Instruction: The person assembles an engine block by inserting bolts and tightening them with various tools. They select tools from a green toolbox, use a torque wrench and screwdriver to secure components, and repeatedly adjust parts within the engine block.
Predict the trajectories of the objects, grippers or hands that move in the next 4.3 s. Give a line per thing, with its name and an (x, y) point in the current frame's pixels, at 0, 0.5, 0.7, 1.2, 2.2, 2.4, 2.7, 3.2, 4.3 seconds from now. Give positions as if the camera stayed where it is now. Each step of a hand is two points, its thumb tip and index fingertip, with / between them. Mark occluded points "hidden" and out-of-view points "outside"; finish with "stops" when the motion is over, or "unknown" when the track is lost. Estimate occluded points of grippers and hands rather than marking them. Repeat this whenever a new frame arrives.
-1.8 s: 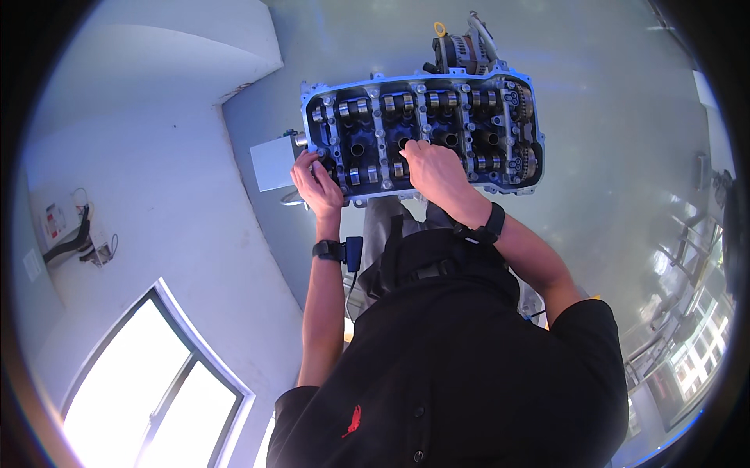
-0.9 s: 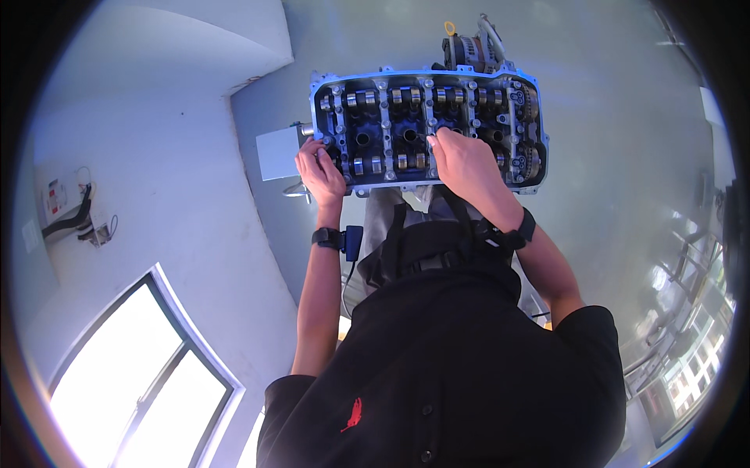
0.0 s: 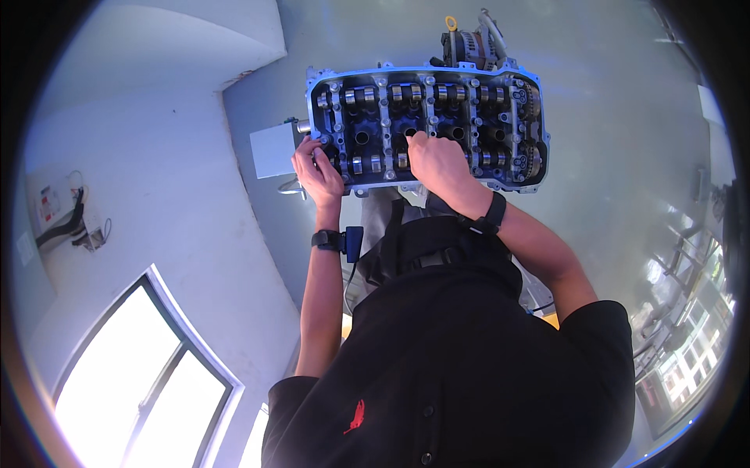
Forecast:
right hand: (410, 141)/(424, 151) (413, 136)/(433, 140) (409, 130)/(433, 134) (415, 132)/(438, 139) (423, 133)/(443, 136) (413, 131)/(433, 134) (414, 135)/(432, 135) (421, 139)/(432, 140) (426, 152)/(448, 151)

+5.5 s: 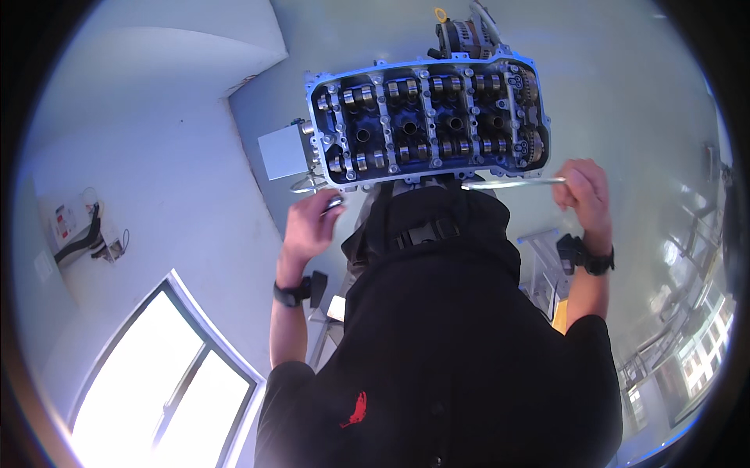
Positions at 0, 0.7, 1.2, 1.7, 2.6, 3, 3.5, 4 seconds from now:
long silver hex key: (513, 183) (462, 193) (516, 233) (489, 316) (441, 371) (448, 380) (450, 387) (466, 405)
deep chrome socket: (334, 204) (375, 218) (478, 166) (497, 253) (481, 371) (467, 386) hidden hidden
left hand: (343, 209)/(339, 197) (381, 220)/(369, 194) (470, 146)/(495, 147) (510, 247)/(507, 256) (479, 369)/(478, 374) (461, 382)/(458, 385) (474, 380)/(471, 382) (495, 386)/(494, 392)
right hand: (566, 174)/(561, 197) (497, 195)/(501, 208) (538, 261)/(514, 268) (482, 337)/(470, 335) (440, 372)/(434, 370) (450, 381)/(446, 379) (449, 389)/(446, 388) (460, 409)/(458, 407)

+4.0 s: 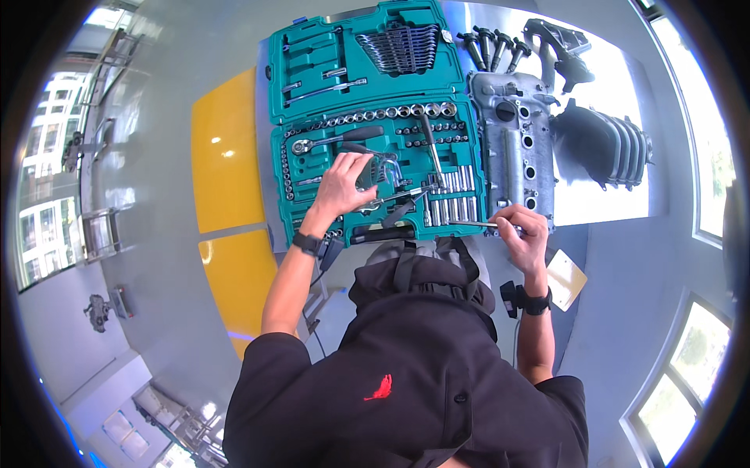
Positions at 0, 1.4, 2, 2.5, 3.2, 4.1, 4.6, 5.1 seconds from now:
long silver hex key: (478, 223) (353, 276) (372, 218) hidden hidden hidden hidden hidden
hex key set in green holder: (382, 172) (326, 254) (350, 243) (373, 241) (370, 224) (359, 227) (363, 220) (374, 219)
left hand: (375, 190)/(371, 158) (351, 254)/(303, 248) (355, 255)/(362, 212) (374, 211)/(389, 211) (359, 194)/(361, 190) (340, 208)/(338, 196) (355, 192)/(362, 190) (361, 194)/(374, 189)
right hand: (499, 221)/(504, 229) (367, 284)/(400, 291) (376, 194)/(405, 202) (395, 189)/(421, 211) (374, 256)/(394, 249) (377, 249)/(392, 246) (433, 173)/(439, 166) (390, 201)/(395, 200)

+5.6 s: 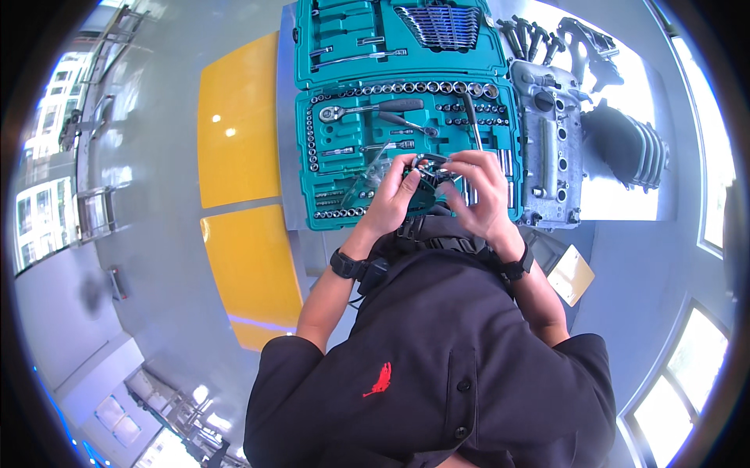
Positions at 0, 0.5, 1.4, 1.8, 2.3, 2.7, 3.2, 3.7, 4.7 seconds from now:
hex key set in green holder: (424, 187) (428, 189) (412, 198) (411, 202) (416, 201) (409, 176) (405, 174) (400, 172) (406, 187)
left hand: (418, 173)/(425, 162) (435, 202)/(436, 169) (423, 206)/(419, 177) (421, 207)/(415, 182) (425, 206)/(424, 180) (408, 163)/(400, 130) (399, 158)/(388, 142) (399, 161)/(380, 147) (409, 186)/(400, 160)
right hand: (448, 181)/(453, 162) (441, 185)/(442, 171) (440, 195)/(423, 185) (435, 193)/(429, 179) (436, 190)/(432, 184) (417, 148)/(411, 134) (421, 214)/(432, 208) (424, 201)/(435, 202) (433, 214)/(430, 196)

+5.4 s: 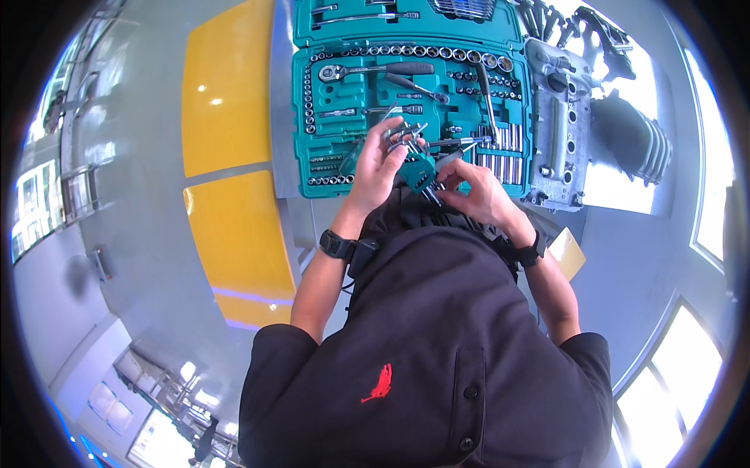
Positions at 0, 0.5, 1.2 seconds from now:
hex key set in green holder: (417, 171) (426, 161) (432, 161)
left hand: (403, 148)/(399, 118) (419, 163)/(415, 136) (427, 164)/(421, 157)
right hand: (444, 195)/(445, 178) (440, 166)/(449, 139) (438, 168)/(436, 139)

